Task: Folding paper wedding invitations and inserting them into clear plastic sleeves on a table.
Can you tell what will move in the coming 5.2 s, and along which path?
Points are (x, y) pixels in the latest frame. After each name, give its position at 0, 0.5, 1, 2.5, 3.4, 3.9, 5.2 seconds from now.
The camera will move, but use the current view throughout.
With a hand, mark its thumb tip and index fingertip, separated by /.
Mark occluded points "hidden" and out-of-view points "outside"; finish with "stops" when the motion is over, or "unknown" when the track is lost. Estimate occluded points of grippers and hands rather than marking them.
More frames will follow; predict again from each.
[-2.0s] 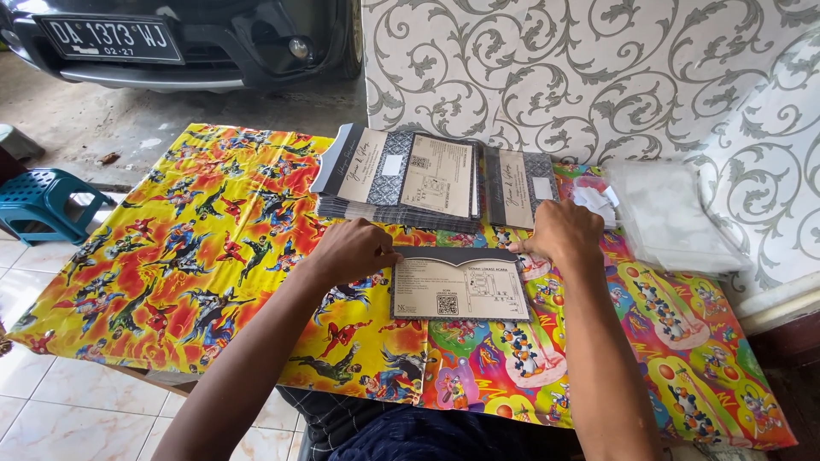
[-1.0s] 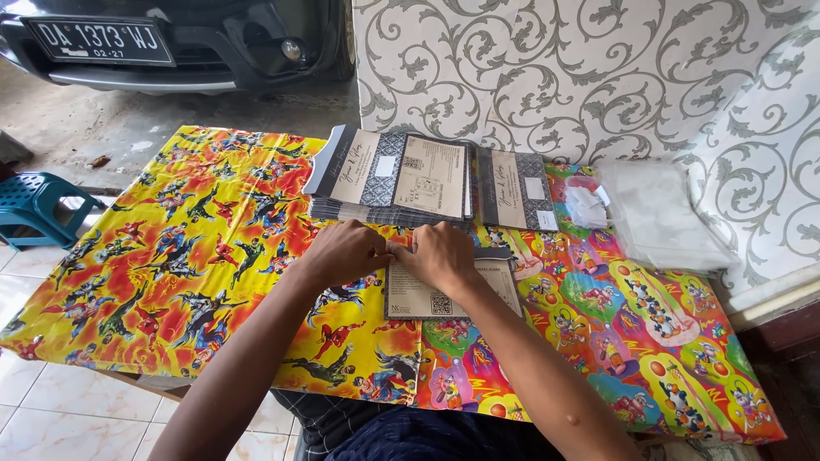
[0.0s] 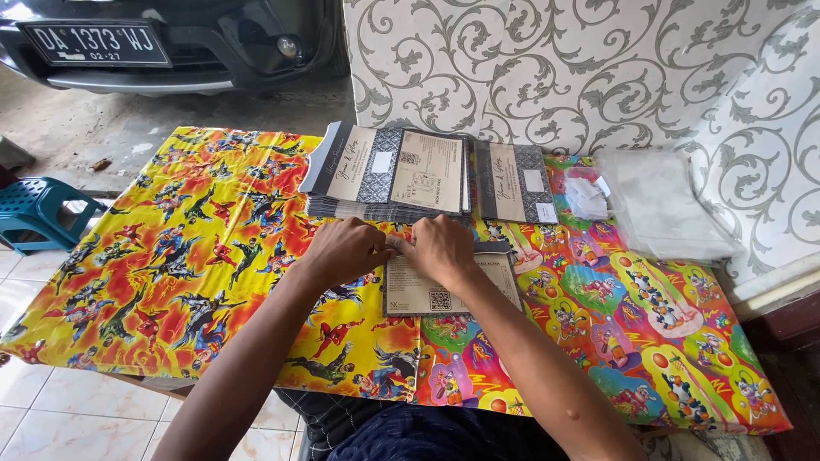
folded grey and beige wedding invitation: (451, 280) (449, 281) (450, 280) (449, 276) (436, 234) (444, 259) (449, 261)
left hand: (393, 253)/(382, 253) (395, 254)/(383, 252) (392, 255)/(382, 253) (391, 251)/(394, 238) (389, 239)/(386, 240) (399, 253)/(400, 238) (398, 279)/(400, 245)
right hand: (392, 236)/(424, 256) (398, 237)/(435, 254) (429, 244)/(467, 249) (469, 255)/(484, 237) (479, 237)/(493, 236) (469, 287)/(487, 280) (375, 291)/(426, 290)

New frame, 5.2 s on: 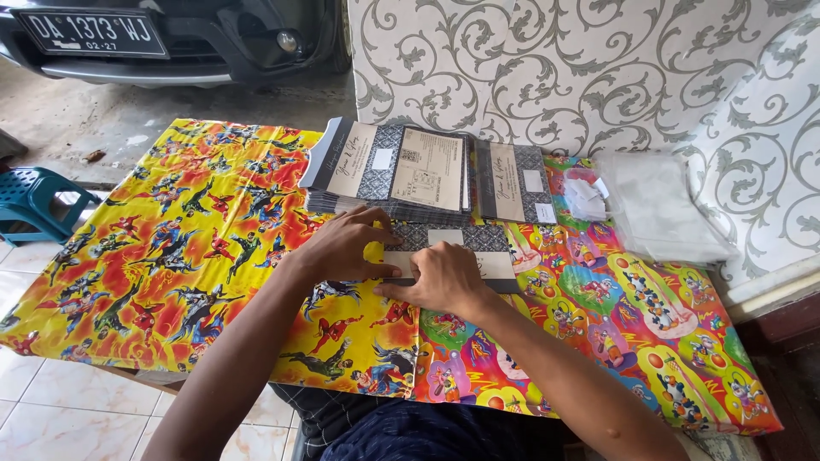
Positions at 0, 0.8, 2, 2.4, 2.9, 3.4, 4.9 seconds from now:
right hand: (375, 288)/(426, 288) (389, 292)/(433, 289) (379, 287)/(431, 286) (378, 287)/(430, 286) (379, 285)/(431, 285) (394, 287)/(439, 285) (526, 297)/(536, 272)

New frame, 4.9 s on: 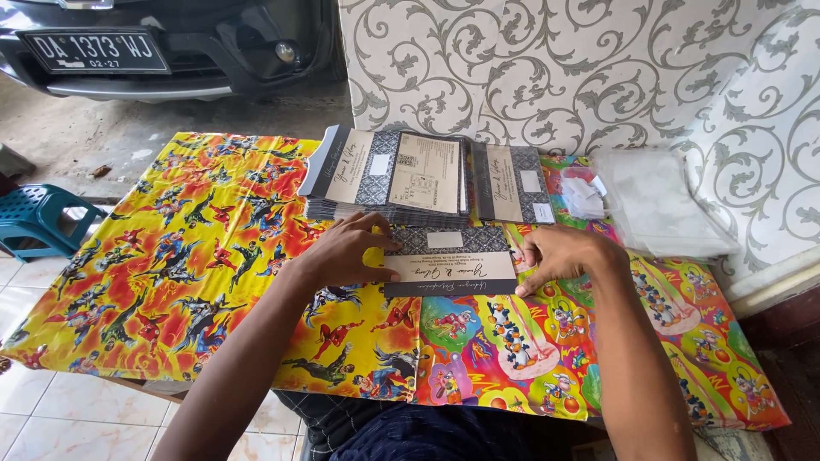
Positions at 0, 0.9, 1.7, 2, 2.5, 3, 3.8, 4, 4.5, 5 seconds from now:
folded grey and beige wedding invitation: (450, 261) (438, 293) (438, 294) (439, 295) (441, 295) (441, 294) (440, 294) (435, 291) (403, 251) (377, 224)
left hand: (399, 280)/(400, 246) (393, 286)/(393, 255) (393, 285)/(394, 257) (393, 287)/(395, 258) (392, 286)/(392, 258) (393, 289)/(392, 258) (397, 280)/(394, 252) (412, 263)/(408, 237) (396, 223)/(391, 218) (358, 210)/(343, 190)
right hand: (525, 296)/(534, 271) (411, 224)/(445, 242) (393, 231)/(430, 241) (398, 232)/(438, 240) (428, 251)/(464, 255) (462, 262)/(491, 261) (489, 296)/(498, 259) (486, 298)/(490, 267) (462, 200)/(460, 198) (622, 240)/(640, 239)

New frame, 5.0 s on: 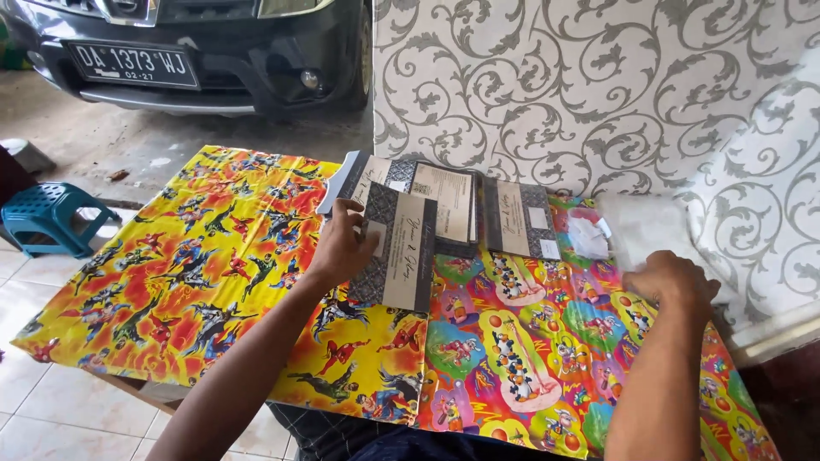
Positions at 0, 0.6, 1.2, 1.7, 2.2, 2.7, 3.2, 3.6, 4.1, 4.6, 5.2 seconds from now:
folded grey and beige wedding invitation: (392, 248) (404, 255) stops
clear plastic sleeve: hidden (651, 243) (457, 167) (420, 253) (427, 242) (425, 242) (422, 233) stops
left hand: (375, 234)/(362, 213) (387, 244)/(377, 221) (415, 243)/(372, 186) (413, 253)/(412, 203) (397, 227)/(395, 222) (397, 225)/(398, 225) (391, 225)/(395, 224) (389, 219)/(390, 222) (380, 213)/(381, 214) (375, 211)/(378, 210) (376, 209)/(377, 208)
right hand: (627, 283)/(645, 283) (672, 259)/(666, 247) (512, 208)/(499, 209) (476, 224)/(464, 220) (473, 239)/(485, 199) (507, 209)/(484, 204) (495, 221)/(483, 214) (509, 208)/(497, 185) (482, 238)/(472, 224) (490, 238)/(470, 216) (478, 238)/(447, 230)

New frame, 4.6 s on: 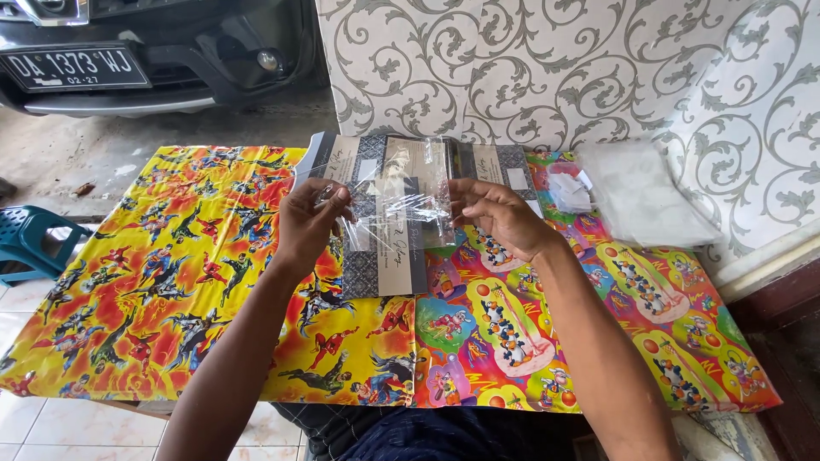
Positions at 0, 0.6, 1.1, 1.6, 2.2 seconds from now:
clear plastic sleeve: (397, 207) (393, 208) (395, 208) (394, 210) (383, 186)
right hand: (465, 207)/(442, 186) (452, 209)/(420, 204) (457, 208)/(433, 205) (456, 199)/(439, 196) (456, 199)/(452, 192)

